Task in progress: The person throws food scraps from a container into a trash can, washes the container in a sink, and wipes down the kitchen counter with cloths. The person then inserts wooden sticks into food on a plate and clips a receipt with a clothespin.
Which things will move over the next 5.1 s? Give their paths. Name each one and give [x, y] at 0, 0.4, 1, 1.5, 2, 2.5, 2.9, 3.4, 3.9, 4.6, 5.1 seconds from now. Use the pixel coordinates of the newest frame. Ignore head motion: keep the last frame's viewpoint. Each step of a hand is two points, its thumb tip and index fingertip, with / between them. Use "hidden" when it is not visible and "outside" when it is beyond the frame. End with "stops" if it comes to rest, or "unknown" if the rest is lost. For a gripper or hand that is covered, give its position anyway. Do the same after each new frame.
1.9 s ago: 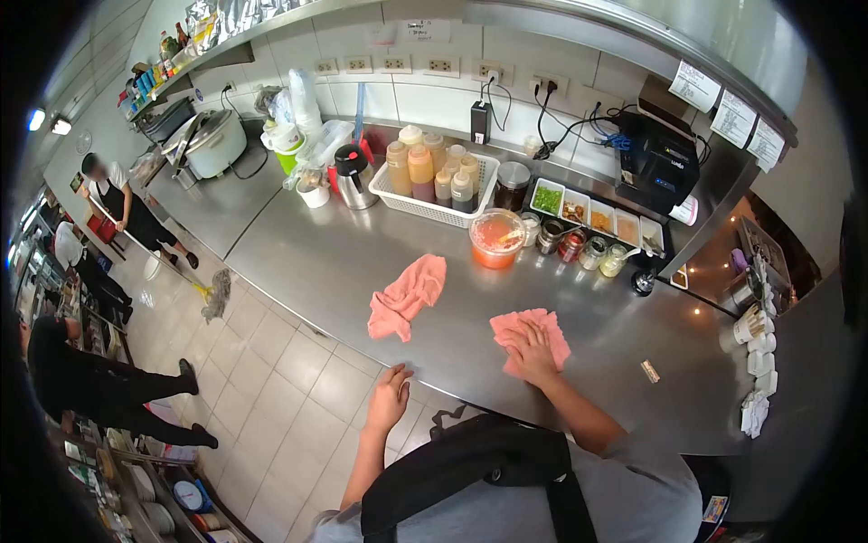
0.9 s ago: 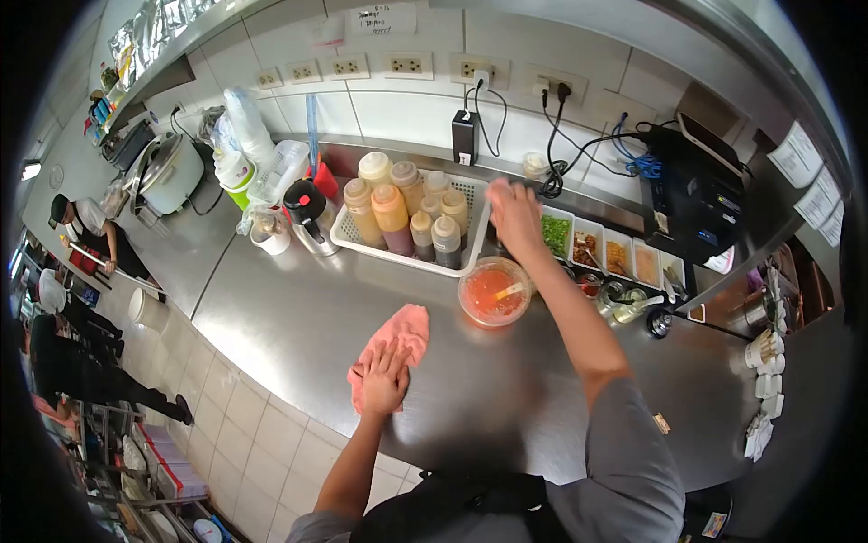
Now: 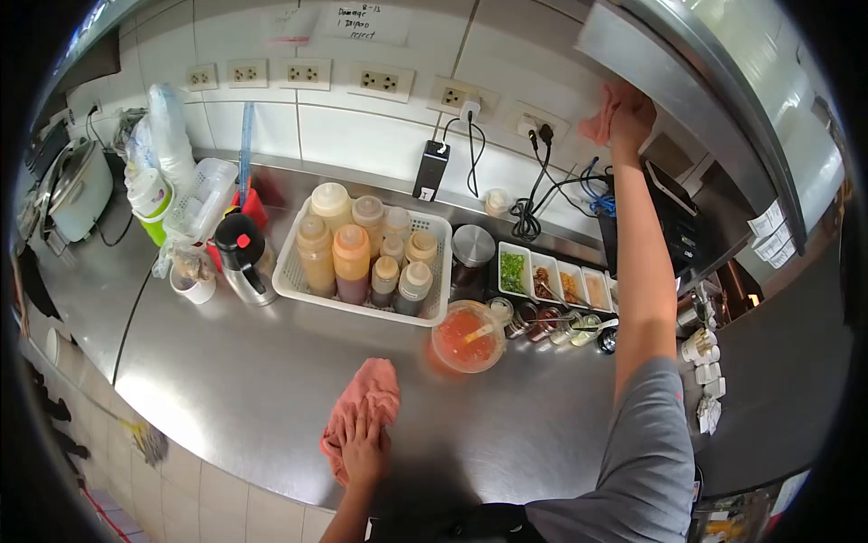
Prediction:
pink cloth: [362, 414] [360, 408] [359, 409] [357, 412] [349, 415] [336, 420] [257, 413] [202, 382] [152, 344] [121, 333] [92, 298]
pink cloth: [608, 114] [477, 39] [585, 94] [608, 109] [512, 61] [498, 58] [462, 49] [459, 17] [186, 28] [270, 5] [139, 74]
left hand: [381, 430]/[379, 409] [381, 432]/[379, 407] [379, 437]/[379, 410] [378, 435]/[378, 410] [378, 435]/[376, 411] [368, 438]/[364, 417] [291, 423]/[283, 400] [227, 406]/[227, 384] [170, 374]/[175, 356] [136, 360]/[139, 343] [102, 324]/[105, 310]
right hand: [612, 92]/[611, 85] [483, 27]/outside [581, 79]/[585, 69] [606, 82]/[614, 66] [500, 52]/[501, 61] [494, 57]/[490, 48] [469, 22]/[474, 17] outside [186, 35]/[193, 16] [272, 2]/outside [142, 79]/[141, 67]

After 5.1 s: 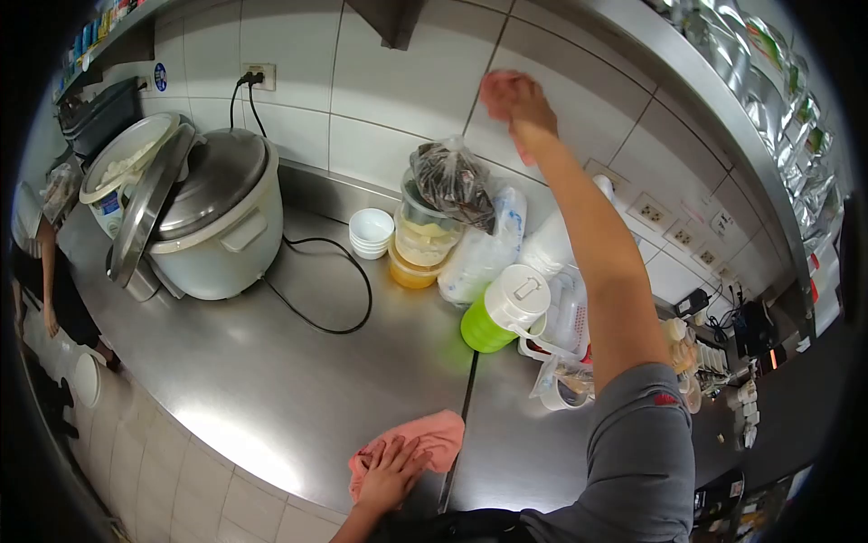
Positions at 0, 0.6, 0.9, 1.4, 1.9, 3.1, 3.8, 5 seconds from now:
pink cloth: [408, 449] [385, 437] [383, 437] [370, 432] [282, 394] [281, 386] [197, 382] [390, 476]
pink cloth: [507, 103] [434, 52] [479, 46] [424, 84] [392, 117] [347, 155] [365, 376] outside
left hand: [423, 474]/[429, 454] [393, 458]/[402, 440] [390, 459]/[399, 441] [373, 452]/[384, 435] [284, 419]/[287, 397] [279, 412]/[286, 388] [177, 367]/[184, 365] [409, 509]/[414, 483]
right hand: [523, 121]/[519, 98] [430, 58]/[431, 47] [460, 54]/[465, 51] [413, 110]/[401, 69] [386, 137]/[383, 111] [340, 172]/[326, 165] [327, 369]/[343, 344] outside

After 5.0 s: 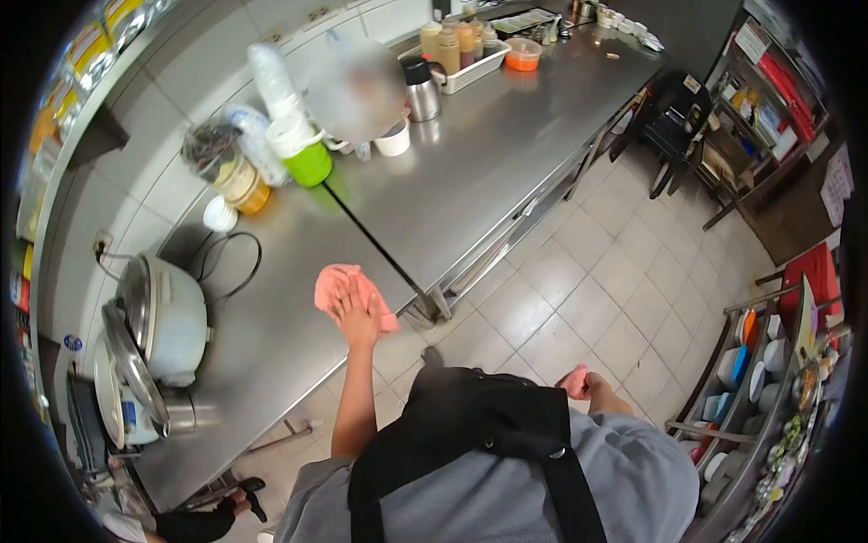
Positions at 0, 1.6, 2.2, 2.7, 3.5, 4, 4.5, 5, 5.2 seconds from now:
pink cloth: [351, 295] [509, 155] [535, 134] [588, 86] [600, 64] [601, 65] [635, 112] [651, 99] [646, 92]
pink cloth: [576, 383] [579, 109] [571, 86] [653, 83] [648, 53] [596, 37] [622, 51] [583, 79] [614, 79]
wooden clothespin: [613, 56] [613, 56] [613, 56] [613, 56] [615, 60] [610, 67] [638, 112] [657, 100] [647, 89]
left hand: [374, 295]/[353, 276] [534, 154]/[530, 140] [555, 124]/[546, 113] [606, 88]/[601, 78] [614, 61]/[612, 56] [614, 68]/[608, 64] [640, 112]/[636, 110] [658, 99]/[654, 99] [650, 90]/[645, 89]
right hand: [576, 363]/[572, 370] [577, 115]/[570, 107] [562, 92]/[555, 82] [646, 80]/[649, 78] [642, 53]/[640, 48] [599, 36]/[590, 37] [618, 55]/[613, 48] [593, 89]/[586, 87] [627, 89]/[620, 85]

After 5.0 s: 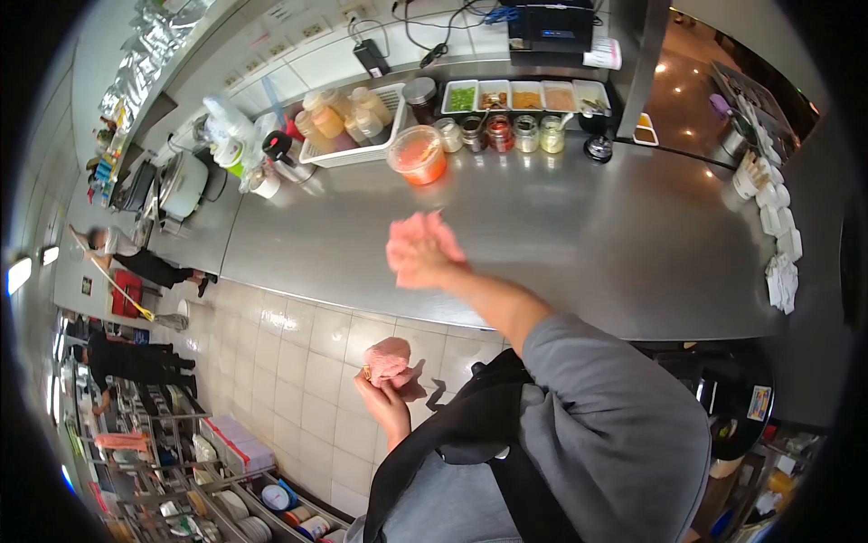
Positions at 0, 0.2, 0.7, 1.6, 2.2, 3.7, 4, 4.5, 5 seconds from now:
pink cloth: [391, 365] [409, 352] [527, 248] [492, 262] [425, 272] [441, 254] stops
pink cloth: [423, 247] [455, 287] [726, 299] [631, 241] [476, 286] [450, 308] [451, 310] [388, 300] [490, 310]
wooden clothespin: [368, 373] [385, 350] [504, 228] [554, 265] stops
left hand: [383, 377]/[371, 368] [401, 358]/[388, 346] [519, 242]/[502, 224] [481, 312]/[484, 287] [417, 301]/[391, 279] [364, 428]/[364, 425] [383, 442]/[383, 439] [401, 469]/[402, 465] [370, 414]/[370, 410]
right hand: [400, 270]/[401, 260] [442, 318]/[434, 304] [717, 291]/[729, 275] [622, 242]/[623, 222] [487, 298]/[468, 279] [454, 340]/[430, 323] [455, 336]/[427, 326] [397, 327]/[374, 321] [479, 340]/[465, 317]

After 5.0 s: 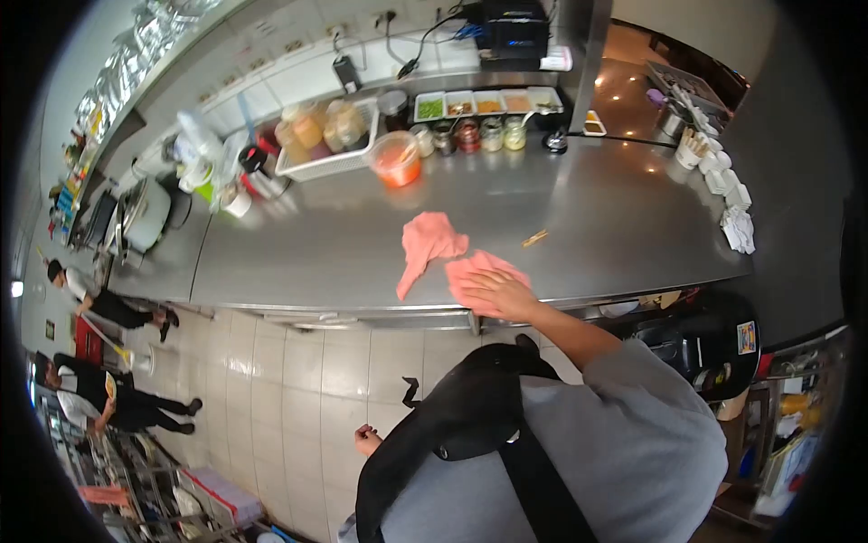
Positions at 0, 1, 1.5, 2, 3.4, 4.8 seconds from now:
pink cloth: [429, 244] [519, 227] [515, 234] [503, 232] [497, 216] [501, 216]
pink cloth: [486, 282] [646, 204] stops
wooden clothespin: [534, 238] [534, 238] [564, 202] stops
white square plate of fried food: hidden [281, 191] [281, 191] [243, 225] [417, 161] [397, 186]
left hand: [367, 429]/[366, 425] [535, 228]/[532, 212] [335, 260]/[329, 260] [268, 252]/[267, 261] [425, 236]/[423, 226] [413, 250]/[403, 246]
right hand: [481, 311]/[466, 289] [623, 187]/[630, 176] [569, 209]/[566, 196] [489, 245]/[490, 217] [486, 184]/[487, 179] [473, 183]/[474, 180]

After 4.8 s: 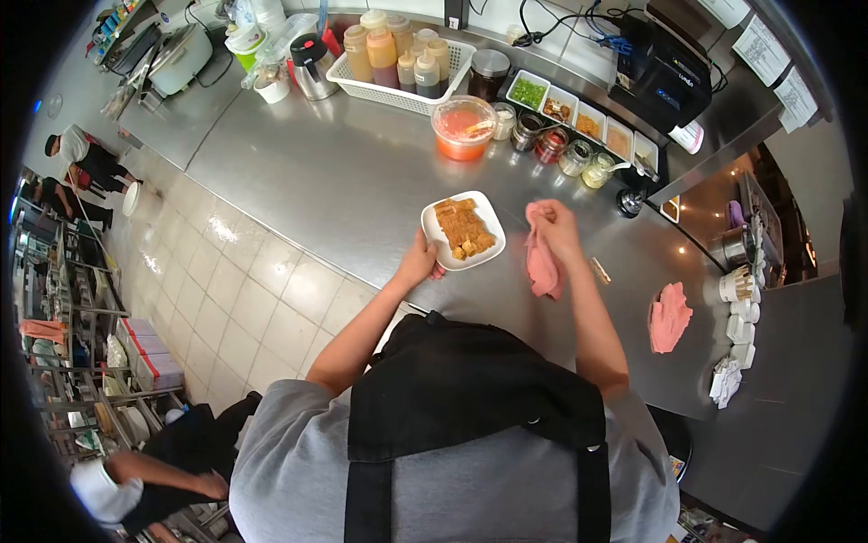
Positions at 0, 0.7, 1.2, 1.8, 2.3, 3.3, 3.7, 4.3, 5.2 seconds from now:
pink cloth: [541, 255] [541, 253] [544, 250] [544, 233] [544, 256] stops
wooden clothespin: [599, 270] [599, 270] [599, 270] [606, 272] [664, 266] [640, 350] [631, 319] [619, 307] [637, 300]
white square plate of fried food: [462, 229] [478, 221] [544, 250] [713, 306] [715, 312] [657, 366] [658, 376] [687, 376] [695, 359]
left hand: [434, 243]/[426, 230] [433, 233]/[430, 222] [438, 253]/[437, 233] [553, 275]/[549, 247] [590, 284]/[585, 261] [566, 329]/[565, 293] [569, 333]/[563, 295] [575, 335]/[571, 301] [602, 331]/[591, 298]
right hand: [534, 211]/[537, 207] [524, 248]/[520, 251] [541, 282]/[551, 262] [612, 285]/[616, 277] [668, 283]/[666, 275] [652, 351]/[655, 345] [649, 323]/[649, 322] [636, 307]/[638, 307] [641, 317]/[632, 314]

